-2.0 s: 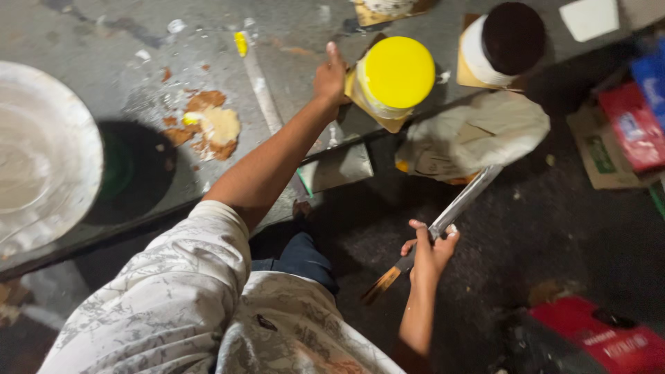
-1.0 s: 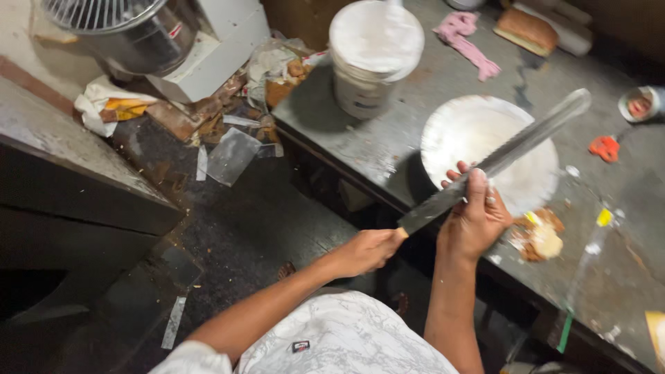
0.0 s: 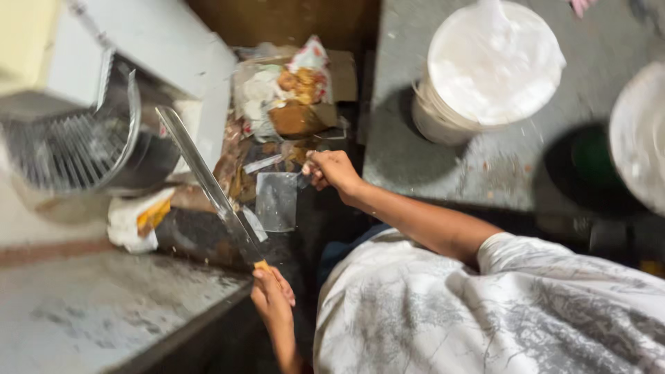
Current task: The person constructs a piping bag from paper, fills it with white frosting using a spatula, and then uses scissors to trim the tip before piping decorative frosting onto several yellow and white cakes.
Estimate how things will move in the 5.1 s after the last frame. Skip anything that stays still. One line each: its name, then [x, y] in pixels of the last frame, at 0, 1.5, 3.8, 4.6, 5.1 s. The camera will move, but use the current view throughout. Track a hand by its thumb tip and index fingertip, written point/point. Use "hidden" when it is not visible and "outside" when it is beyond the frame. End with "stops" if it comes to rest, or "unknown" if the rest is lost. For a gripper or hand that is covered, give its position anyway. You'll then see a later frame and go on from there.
long serrated knife with wooden handle: [218, 197] [416, 42] hidden hidden hidden
left hand: [257, 268]/[282, 280] [376, 72]/[371, 93] outside outside outside
right hand: [309, 154]/[309, 171] [395, 137]/[402, 99] unknown

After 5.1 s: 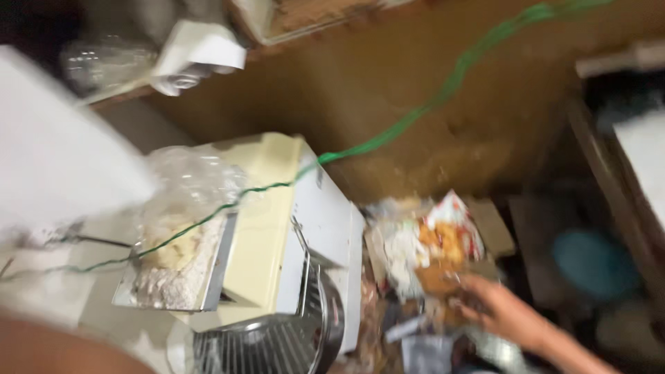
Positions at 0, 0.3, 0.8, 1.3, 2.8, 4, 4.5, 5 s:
white paper sheet for piping cone: [57, 156] [186, 197] [606, 332] hidden outside outside outside outside
left hand: [217, 42]/[208, 46] [333, 147]/[322, 145] outside unknown
right hand: [460, 310]/[445, 276] [469, 334]/[452, 302] outside unknown

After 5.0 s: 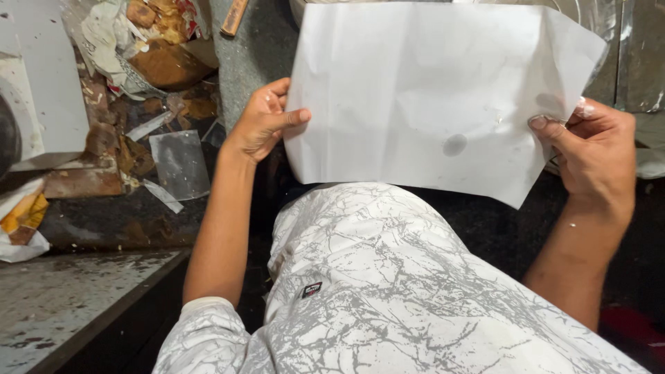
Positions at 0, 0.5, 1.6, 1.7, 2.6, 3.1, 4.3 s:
white paper sheet for piping cone: [436, 99] [319, 137] [250, 124] [256, 127] [433, 158] [453, 152] [223, 64]
left hand: [309, 117]/[309, 83] [208, 113]/[213, 109] [248, 112]/[243, 98] [256, 106]/[254, 94] [463, 121]/[463, 117] [468, 123]/[467, 106] outside/[185, 16]
right hand: [538, 123]/[544, 108] [454, 75]/[439, 53] [258, 111]/[263, 101] [264, 109]/[270, 99] [472, 139]/[482, 125] [506, 154]/[503, 134] [299, 40]/[302, 27]

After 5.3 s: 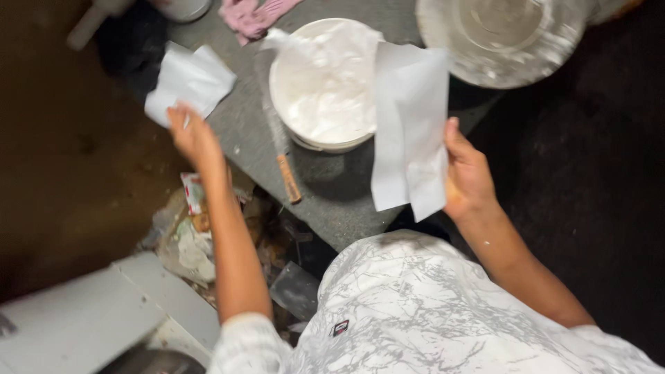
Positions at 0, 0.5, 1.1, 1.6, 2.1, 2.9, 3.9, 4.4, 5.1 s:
white paper sheet for piping cone: [412, 130] [419, 149] [473, 163] outside outside [509, 112] [591, 95] [524, 148] [507, 142]
left hand: [188, 105]/[173, 101] [365, 194]/[351, 183] [450, 189]/[472, 171] [615, 115]/[642, 70] outside [479, 83]/[461, 62] [546, 130]/[566, 106] [470, 160]/[478, 130] [428, 145]/[423, 128]
right hand: [453, 122]/[428, 121] [430, 127]/[402, 133] [516, 178]/[500, 192] outside outside [597, 75]/[575, 73] [648, 67]/[590, 110] [557, 125]/[557, 119] [554, 135]/[567, 125]

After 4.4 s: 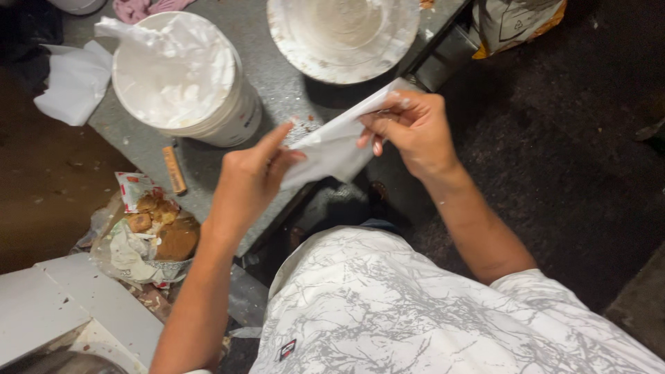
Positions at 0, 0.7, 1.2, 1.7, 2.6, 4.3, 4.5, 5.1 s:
white paper sheet for piping cone: [338, 140] [308, 132] [359, 130] [359, 147] [255, 200] [171, 189] [150, 189] [86, 176]
crumpled white wrapper sheet: [171, 52] [171, 52] [171, 52] [171, 52] [171, 52] outside outside outside
left hand: [290, 150]/[288, 120] [241, 134]/[244, 117] [288, 115]/[289, 103] [285, 139]/[286, 124] [199, 221]/[202, 202] [217, 207]/[210, 205] [203, 203]/[193, 202] [165, 174]/[149, 184]
right hand: [368, 120]/[365, 114] [346, 126]/[339, 115] [402, 98]/[394, 80] [386, 125]/[379, 102] [288, 183]/[277, 162] outside outside outside

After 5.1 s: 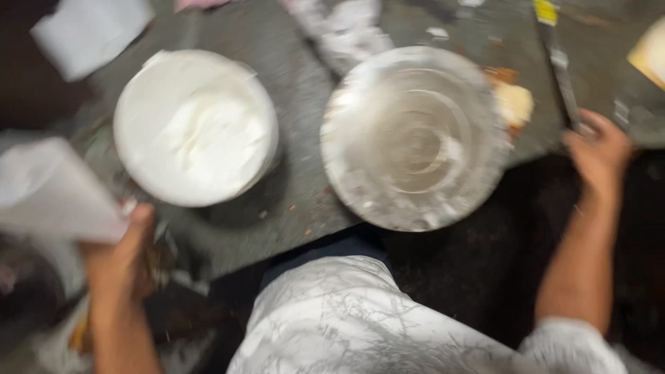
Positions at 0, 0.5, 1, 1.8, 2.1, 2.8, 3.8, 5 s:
white paper sheet for piping cone: [57, 192] [164, 281] outside outside outside [40, 208] [97, 179] [150, 238]
metal spatula with green handle: [564, 88] [344, 213] outside outside outside hidden [209, 174] [229, 73]
left hand: [148, 213]/[128, 208] [183, 293]/[161, 270] outside/[3, 345] outside [30, 364]/[26, 364] [71, 233]/[72, 210] [96, 195]/[79, 183] [155, 283]/[154, 236]
right hand: [568, 137]/[582, 117] [359, 209]/[365, 193] [3, 290]/[2, 290] outside outside unknown

